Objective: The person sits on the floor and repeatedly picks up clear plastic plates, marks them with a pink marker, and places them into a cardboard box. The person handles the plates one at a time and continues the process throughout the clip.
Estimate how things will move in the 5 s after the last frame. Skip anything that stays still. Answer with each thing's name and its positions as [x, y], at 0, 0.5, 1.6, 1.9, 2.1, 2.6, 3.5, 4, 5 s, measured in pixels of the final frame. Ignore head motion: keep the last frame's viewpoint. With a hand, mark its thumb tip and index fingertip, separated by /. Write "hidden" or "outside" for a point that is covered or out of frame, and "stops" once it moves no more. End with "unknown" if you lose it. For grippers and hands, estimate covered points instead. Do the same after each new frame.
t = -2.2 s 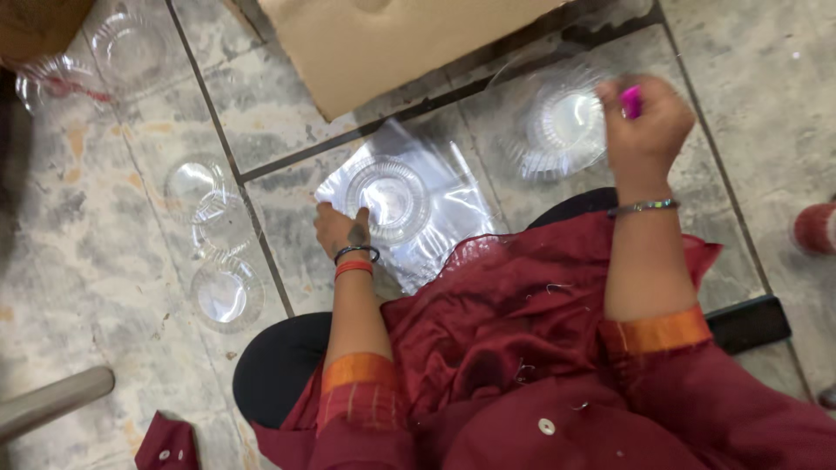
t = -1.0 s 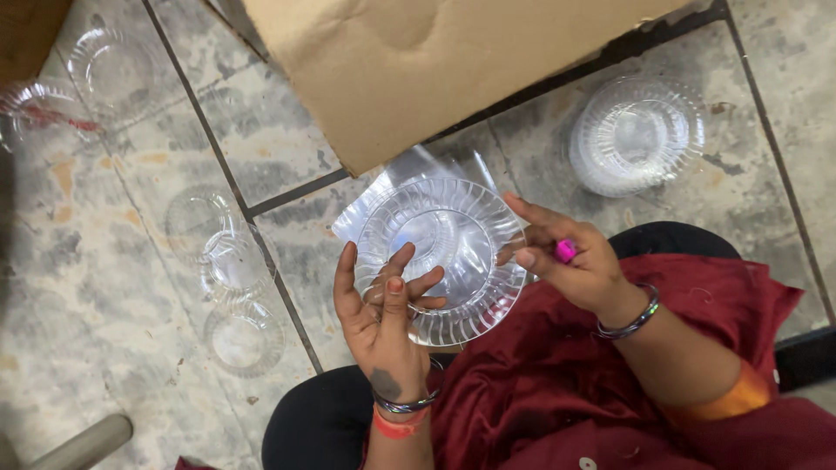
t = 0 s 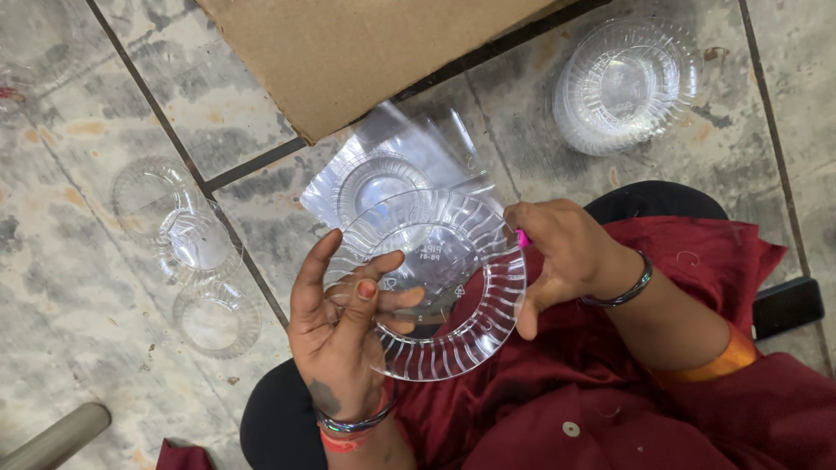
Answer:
pink craft knife: [521, 239] [504, 232] [496, 236] [498, 242] [499, 241] [491, 237] [464, 238] [531, 164] [505, 203]
clear plastic plate: [425, 283] [407, 260] [435, 306] [438, 310] [436, 307] [411, 285] [383, 222] [462, 253] [424, 236]
left hand: [366, 283]/[332, 233] [355, 263]/[306, 226] [382, 266]/[379, 228] [385, 269]/[382, 231] [377, 266]/[373, 229] [346, 252]/[328, 216] [340, 235]/[307, 216] [393, 233]/[384, 199] [361, 239]/[340, 212]
right hand: [527, 338]/[510, 222] [494, 256]/[501, 220] [534, 332]/[480, 231] [533, 338]/[490, 240] [526, 328]/[495, 237] [482, 264]/[487, 230] [454, 267]/[459, 232] [524, 169]/[481, 157] [492, 289]/[499, 198]

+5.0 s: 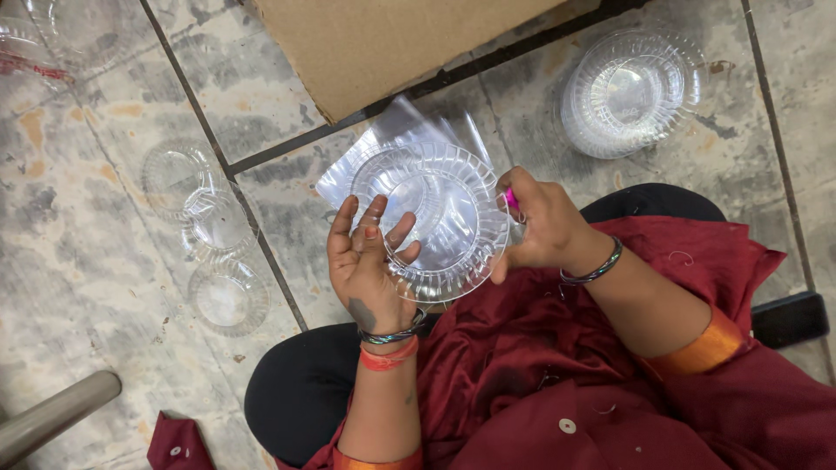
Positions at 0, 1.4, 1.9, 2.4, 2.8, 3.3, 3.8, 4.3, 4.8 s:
pink craft knife: [511, 200] [571, 144] [549, 108] [764, 107] [812, 87] [531, 102] [508, 178] [504, 197] [491, 235]
clear plastic plate: [430, 222] [690, 69] [737, 93] [707, 94] [731, 47] [639, 90] stops
clear plastic plate: hidden [394, 169] [372, 192] [397, 235] [389, 248] [400, 215] [441, 246] [408, 266] [409, 260]
left hand: [371, 225]/[352, 199] [372, 192]/[344, 190] [314, 214]/[306, 188] [345, 221]/[337, 201] [340, 220]/[332, 203] [341, 206]/[327, 186] [388, 222]/[366, 192] [344, 264]/[315, 240] [343, 265]/[310, 238]
right hand: [493, 281]/[505, 195] [588, 90]/[597, 78] [518, 108]/[529, 87] [746, 96]/[754, 103] [782, 65]/[785, 68] [514, 123]/[500, 89] [491, 185]/[464, 171] [517, 195]/[485, 194] [493, 322]/[476, 237]

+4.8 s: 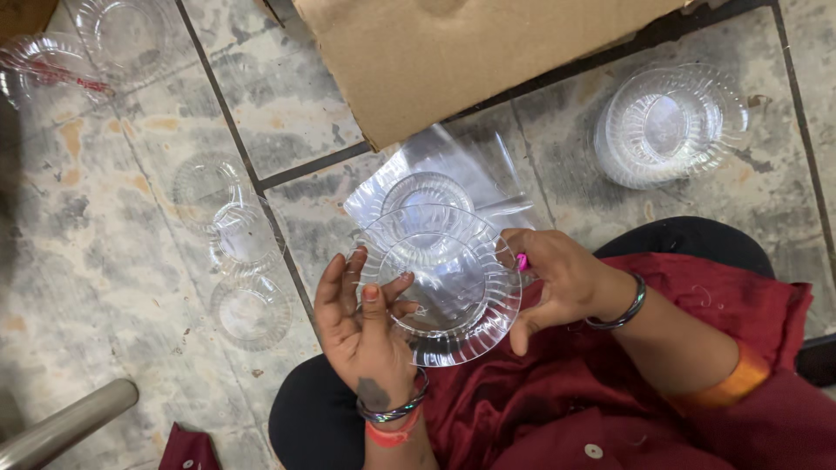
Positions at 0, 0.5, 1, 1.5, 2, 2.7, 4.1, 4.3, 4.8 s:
pink craft knife: [521, 262] [485, 265] [562, 216] [525, 238] [497, 250] [726, 84] [517, 198] [525, 228] [560, 209]
clear plastic plate: [438, 285] [402, 249] [484, 286] [443, 270] [410, 258] [650, 96] [675, 122] stops
clear plastic plate: hidden hidden hidden hidden hidden [416, 199] [446, 237] [426, 232] [454, 202]
left hand: [372, 287]/[339, 258] [370, 284]/[326, 269] [424, 270]/[400, 231] [382, 279]/[347, 249] [369, 277]/[329, 258] [393, 207]/[343, 204] [408, 239]/[382, 211] [372, 250]/[348, 228] [439, 249]/[399, 225]
right hand: [521, 352]/[505, 264] [472, 289]/[486, 253] [533, 224]/[514, 205] [526, 325]/[512, 235] [480, 282]/[495, 244] [699, 95]/[697, 76] [488, 197]/[474, 165] [491, 228]/[481, 185] [525, 196]/[525, 162]

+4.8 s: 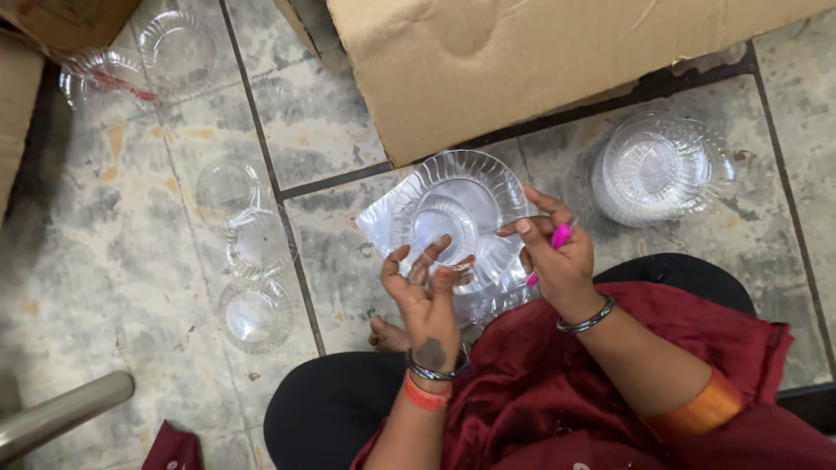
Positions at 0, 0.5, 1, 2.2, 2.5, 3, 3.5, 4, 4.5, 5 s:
pink craft knife: [558, 239] [569, 236] [561, 236] [520, 332] [520, 323] [522, 325] [517, 317] [520, 301] [524, 285] [527, 271]
clear plastic plate: [460, 225] [490, 297] [466, 263] [467, 390] [466, 381] [463, 377] [459, 363] [452, 346] [462, 331] [464, 317]
left hand: [442, 266]/[406, 242] [439, 270]/[428, 245] [432, 271]/[401, 240] [434, 333]/[458, 309] [434, 324]/[457, 303] [433, 321]/[453, 302] [416, 308]/[430, 286] [409, 294]/[419, 271] [410, 286]/[416, 258] [412, 281]/[414, 247]
right hand: [526, 225]/[527, 194] [528, 233]/[516, 223] [530, 234]/[517, 202] [573, 432]/[511, 333] [568, 428]/[522, 315] [561, 418]/[523, 321] [559, 420]/[519, 313] [534, 377]/[524, 292] [545, 383]/[525, 283] [539, 337]/[518, 268]

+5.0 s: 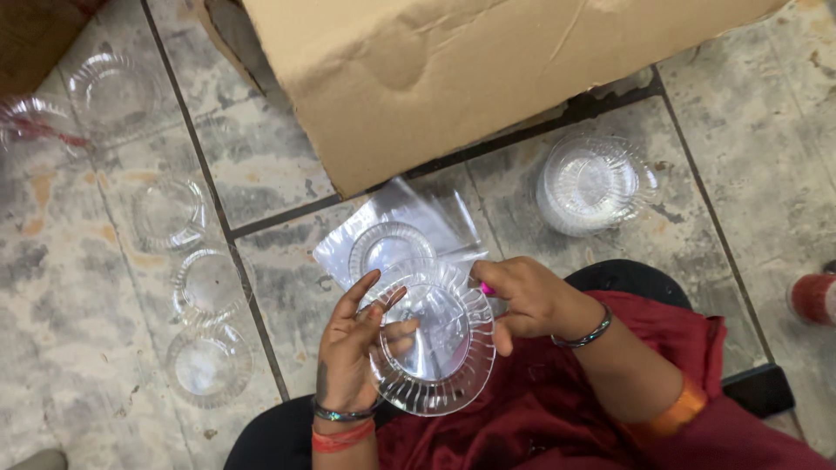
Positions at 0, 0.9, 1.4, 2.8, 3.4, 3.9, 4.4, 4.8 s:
pink craft knife: [486, 289] [515, 283] [520, 285] [514, 293] [511, 307] [508, 311] [511, 303] [484, 332]
clear plastic plate: [430, 341] [451, 330] [452, 324] [442, 320] [428, 313] [432, 315] [433, 309] [412, 294]
left hand: [375, 310]/[375, 275] [400, 305]/[389, 269] [399, 318]/[384, 282] [382, 321]/[363, 288] [372, 320]/[348, 289] [375, 322]/[352, 292] [378, 324]/[354, 294] [370, 325]/[335, 305]
right hand: [502, 352]/[478, 286] [520, 361]/[510, 277] [528, 344]/[515, 277] [517, 383]/[504, 281] [498, 365]/[506, 295] [503, 387]/[505, 297] [505, 372]/[503, 291] [471, 357]/[486, 324]

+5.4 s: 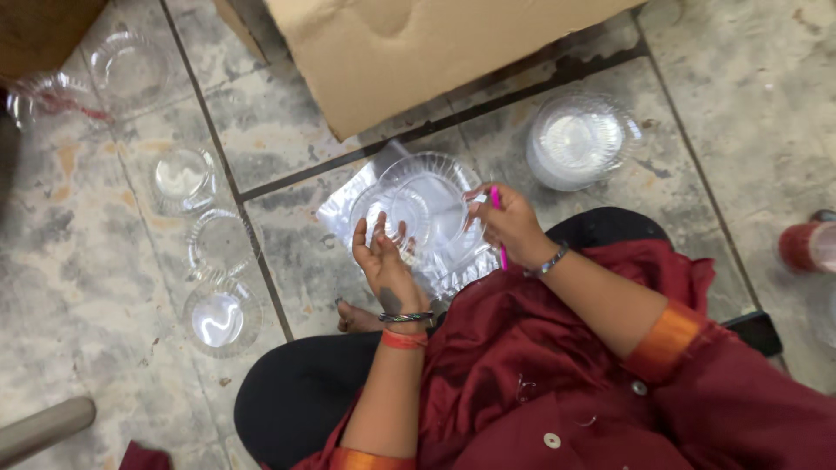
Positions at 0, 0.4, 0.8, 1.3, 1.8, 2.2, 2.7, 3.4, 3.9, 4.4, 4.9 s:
pink craft knife: [498, 219] [559, 196] [494, 208] [492, 201] [498, 235] [500, 228] [521, 192] [518, 211] [514, 218] [488, 247] [485, 256]
clear plastic plate: [425, 211] [583, 132] stops
clear plastic plate: hidden [390, 213] [391, 213] [426, 236] [403, 236] [389, 235] [431, 235] [430, 249] [430, 244] [404, 295] [407, 308]
left hand: [382, 238]/[364, 224] [373, 224]/[337, 234] [346, 220]/[337, 212] [397, 240]/[372, 212] [365, 259]/[323, 243] [360, 262]/[315, 248] [399, 255]/[368, 224] [381, 264]/[357, 249] [398, 257]/[360, 233] [344, 282]/[330, 249] [351, 288]/[343, 257]
right hand: [474, 206]/[469, 196] [555, 148]/[538, 156] [465, 183]/[459, 172] [465, 202]/[457, 174] [468, 236]/[462, 199] [468, 235]/[461, 214] [488, 194]/[493, 166] [485, 211]/[479, 199] [484, 213]/[480, 192] [502, 289]/[489, 255] [507, 351]/[474, 257]

